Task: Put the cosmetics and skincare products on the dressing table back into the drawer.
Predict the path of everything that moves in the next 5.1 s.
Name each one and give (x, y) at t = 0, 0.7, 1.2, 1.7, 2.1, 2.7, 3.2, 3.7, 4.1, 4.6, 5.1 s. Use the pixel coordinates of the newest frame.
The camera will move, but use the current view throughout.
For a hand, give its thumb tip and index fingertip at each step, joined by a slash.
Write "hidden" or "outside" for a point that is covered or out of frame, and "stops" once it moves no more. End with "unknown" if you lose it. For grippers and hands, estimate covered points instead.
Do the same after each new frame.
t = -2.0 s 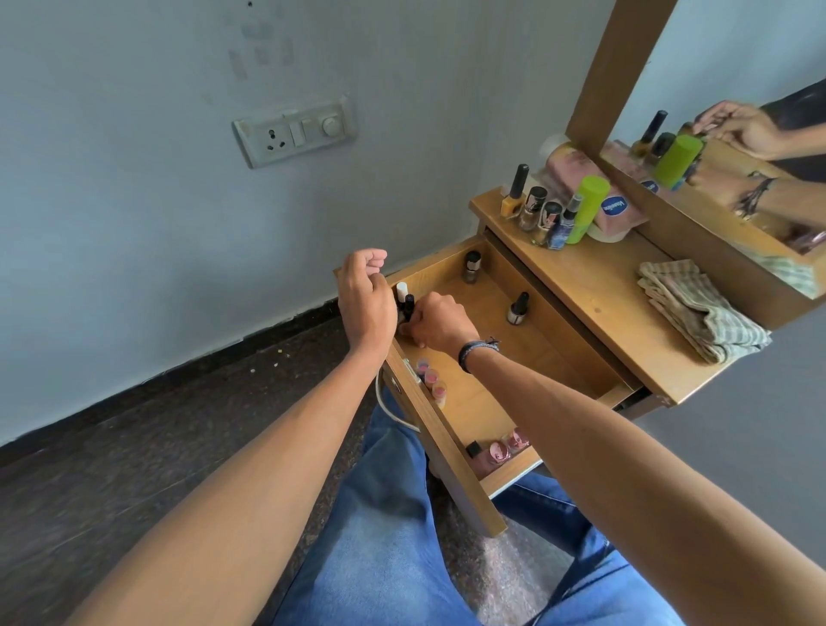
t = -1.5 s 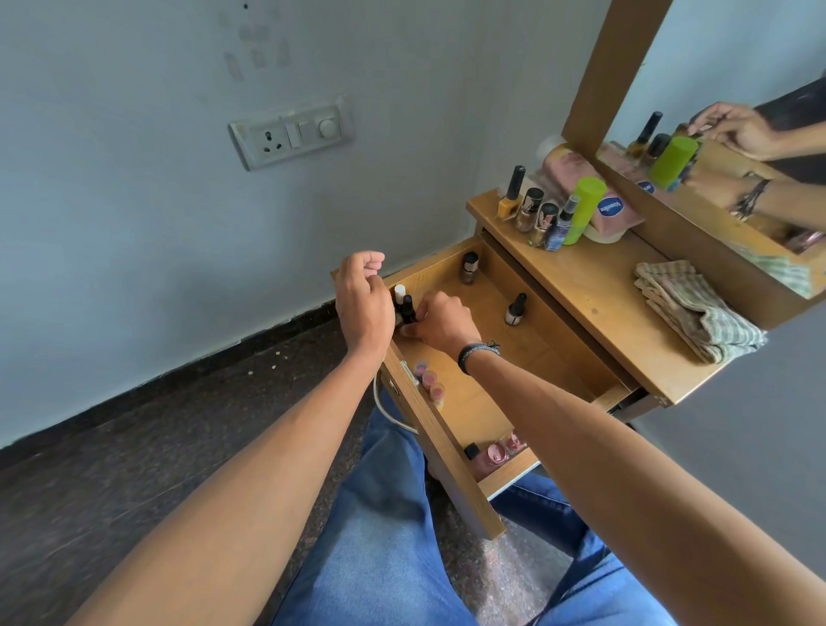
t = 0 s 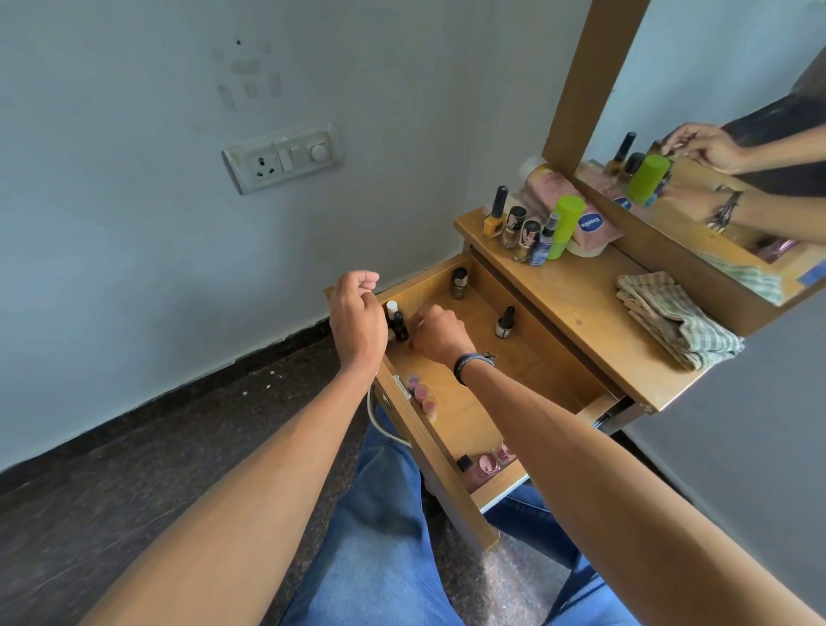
blue nail polish bottle: (543, 241) (543, 241) (548, 240) (547, 237) (549, 238) (547, 254) (513, 296) (498, 350) (488, 359) (476, 376) (478, 407)
glitter nail polish bottle with wide black cap: (527, 240) (527, 240) (527, 240) (529, 237) (529, 239) (459, 280) (426, 315) (424, 319) (415, 309) stops
left hand: (361, 297)/(374, 277) (432, 269)/(441, 246) (516, 248)/(533, 209) (526, 254)/(530, 222) (538, 247)/(532, 223) (467, 281)/(464, 264) (432, 318)/(432, 300) (429, 321)/(429, 301) (416, 309)/(416, 293) stops
right hand: (415, 340)/(412, 325) (551, 255)/(572, 246) (537, 251)/(558, 251) (539, 251)/(557, 251) (540, 251)/(558, 247) (539, 268)/(549, 264) (506, 311)/(512, 307) (493, 362)/(500, 360) (485, 370)/(492, 353) (474, 386)/(483, 374) (495, 420)/(471, 399)

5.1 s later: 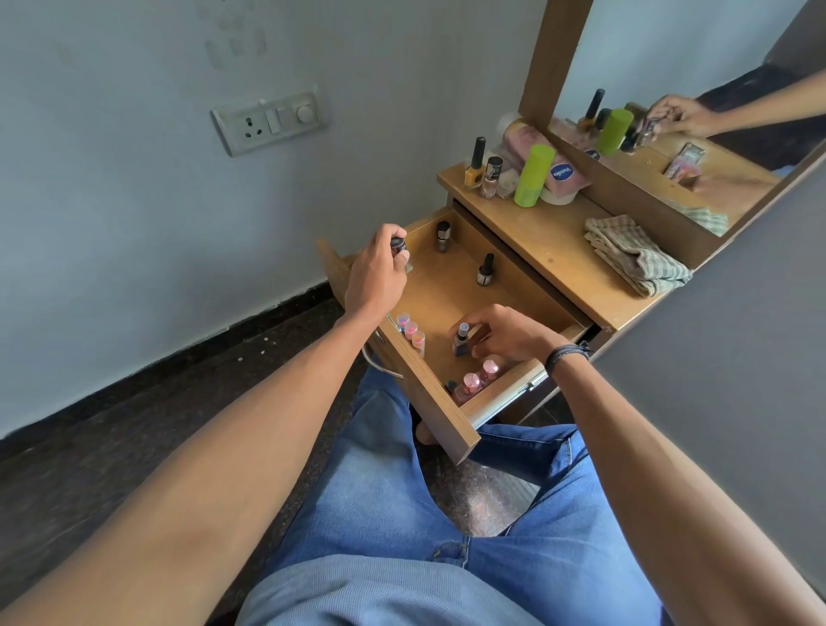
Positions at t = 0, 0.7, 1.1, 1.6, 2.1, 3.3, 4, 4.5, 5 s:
blue nail polish bottle: (461, 341) (458, 379) stops
glitter nail polish bottle with wide black cap: (399, 252) (399, 253) (399, 254) (403, 254) (417, 255) (416, 261) (418, 277) (419, 283) (418, 288)
lime green bottle: (534, 176) (534, 176) (534, 176) (534, 176) (534, 176) (501, 216) (458, 279) stops
left hand: (401, 252)/(399, 235) (400, 252)/(399, 238) (399, 253)/(399, 239) (404, 254)/(404, 239) (421, 257)/(420, 239) (419, 262)/(415, 241) (420, 278)/(418, 263) (417, 289)/(417, 273) (417, 292)/(417, 276)
right hand: (476, 353)/(455, 336) (473, 362)/(456, 372) (467, 366)/(452, 375) (468, 344)/(456, 348) (536, 206)/(550, 190) (493, 222)/(516, 229) (454, 287)/(469, 277) stops

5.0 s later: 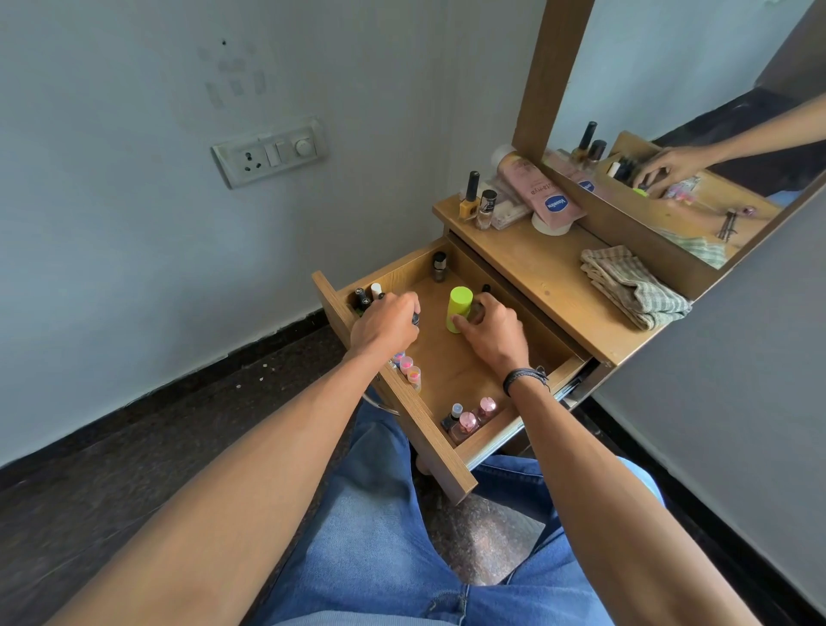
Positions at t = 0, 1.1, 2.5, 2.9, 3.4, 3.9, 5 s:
glitter nail polish bottle with wide black cap: (414, 319) (415, 318) (454, 321) (445, 288) (454, 272) (451, 266) (451, 266)
lime green bottle: (458, 310) (496, 304) stops
left hand: (413, 323)/(413, 307) (411, 323)/(414, 307) (405, 314)/(411, 303) stops
right hand: (454, 316)/(470, 304) (497, 320)/(503, 332) (446, 326)/(455, 325) (440, 295)/(448, 298) (453, 282)/(459, 285) (453, 279)/(462, 281) (456, 377)/(479, 406)

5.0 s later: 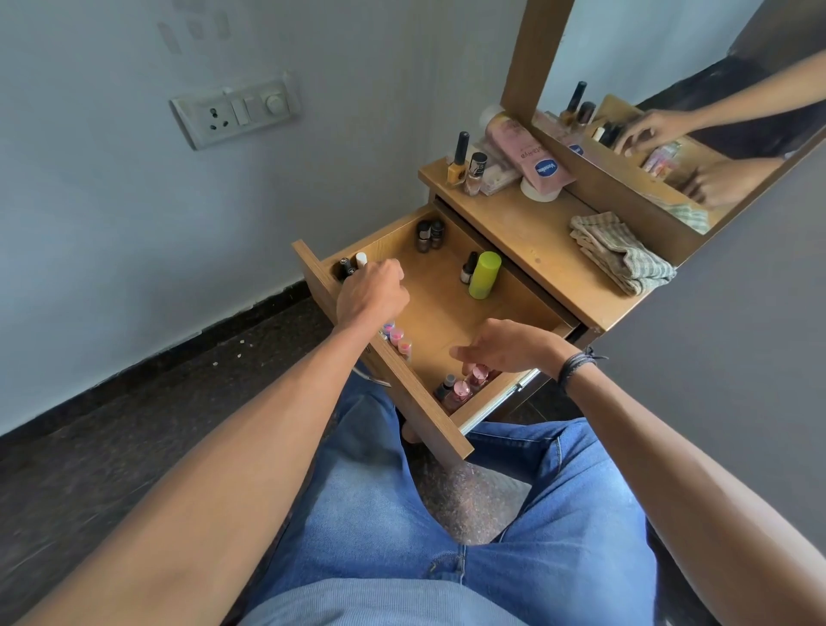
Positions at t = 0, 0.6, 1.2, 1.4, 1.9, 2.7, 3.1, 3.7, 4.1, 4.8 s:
yellow nail polish bottle with tall black cap: (457, 163) (457, 163) (457, 163) (457, 161) (444, 166) (391, 248) (396, 255) (394, 263) stops
glitter nail polish bottle with wide black cap: (475, 173) (475, 173) (475, 173) (475, 170) (480, 171) (433, 279) (441, 298) (441, 297) (440, 297) (439, 260)
left hand: (390, 284)/(394, 274) (400, 284)/(405, 271) (448, 173)/(441, 148) (456, 183)/(455, 158) (446, 181)/(443, 170) (392, 264)/(383, 257) (393, 267)/(385, 264) stops
right hand: (449, 347)/(471, 375) (468, 304)/(478, 324) (467, 176)/(488, 160) (464, 178)/(484, 162) (474, 178)/(482, 173) (427, 286)/(439, 281) (436, 307)/(446, 294) (437, 307)/(446, 286) (436, 303)/(444, 289) (437, 268)/(446, 276)

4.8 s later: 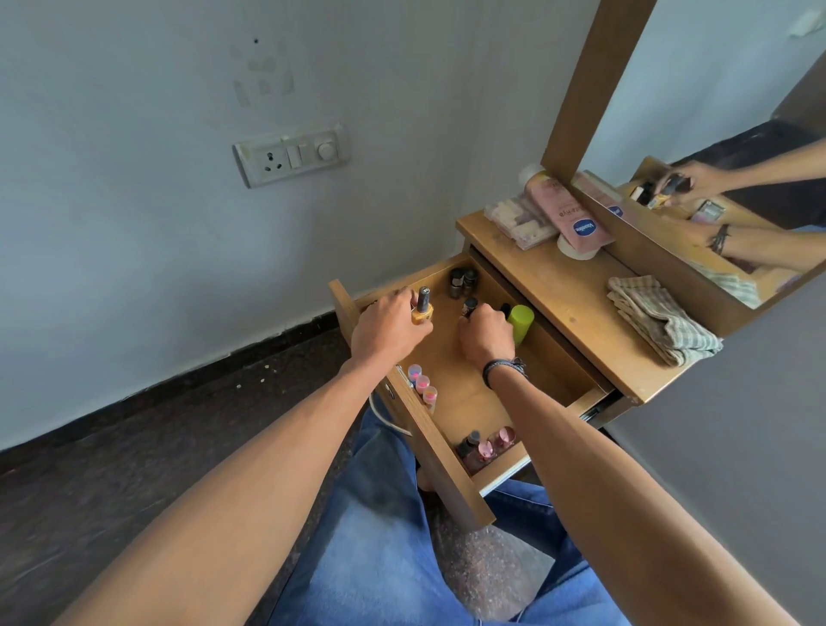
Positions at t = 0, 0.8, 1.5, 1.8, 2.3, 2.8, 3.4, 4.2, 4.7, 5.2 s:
yellow nail polish bottle with tall black cap: (422, 308) (422, 305) (441, 335) (448, 350) (458, 364) (450, 358) (402, 341) (392, 333) hidden hidden
glitter nail polish bottle with wide black cap: (470, 308) (470, 287) stops
left hand: (426, 316)/(412, 311) (425, 314)/(412, 308) (445, 347)/(433, 333) (447, 359)/(441, 342) (431, 348)/(439, 349) (355, 294)/(360, 275) (361, 310)/(368, 294) (361, 311)/(369, 301) (408, 289)/(415, 270) (438, 309)/(440, 286)
right hand: (467, 316)/(475, 323) (467, 315)/(465, 319) (456, 355)/(453, 339) (456, 366)/(458, 357) (466, 377)/(468, 364) (458, 367)/(456, 352) (412, 351)/(412, 337) (414, 346)/(420, 334) (517, 272)/(522, 271) (580, 249)/(584, 230)

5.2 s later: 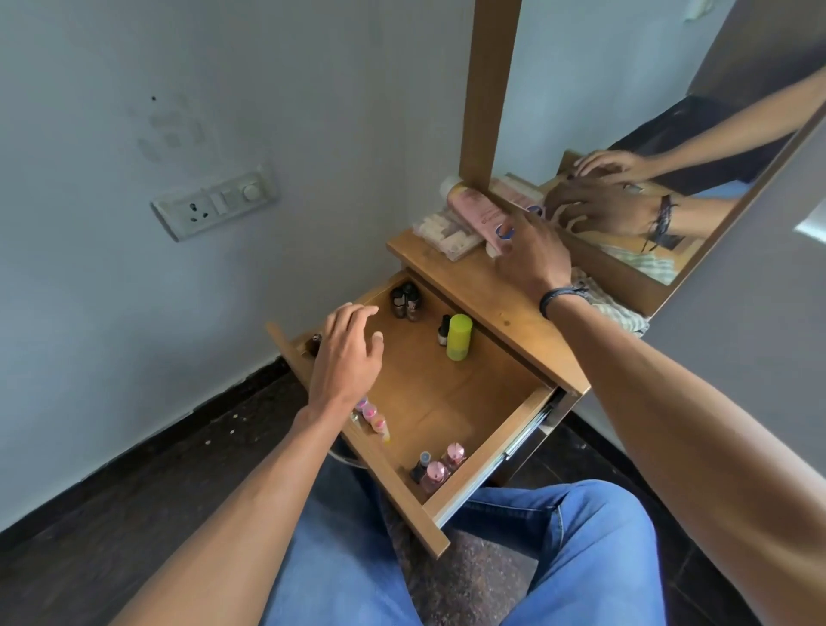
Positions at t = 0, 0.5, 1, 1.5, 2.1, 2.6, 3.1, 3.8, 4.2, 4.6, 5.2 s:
pink Nivea tube: (483, 216) (484, 207) (469, 228) (427, 350) (402, 359) (407, 400) (407, 409) stops
round white cream jar: (503, 250) (503, 250) (503, 250) (503, 250) (503, 250) (503, 250) (503, 250) (503, 250) (493, 249) (405, 319) (405, 354)
left hand: (375, 334)/(374, 311) (391, 339)/(374, 305) (388, 332)/(362, 284) (431, 334)/(424, 327) (391, 341)/(379, 340) (360, 348)/(371, 338) (368, 364)/(379, 354) (390, 354)/(389, 336) (394, 356)/(376, 315) (375, 355)/(366, 312) (372, 340)/(369, 302)
right hand: (505, 253)/(506, 234) (519, 217)/(520, 219) (498, 213)/(497, 204) (428, 273)/(403, 286) (397, 401)/(407, 350) (419, 394)/(420, 381) (420, 397)/(416, 389) (496, 256)/(507, 238) (486, 260)/(500, 249) (394, 331)/(412, 316) (397, 362)/(411, 347)

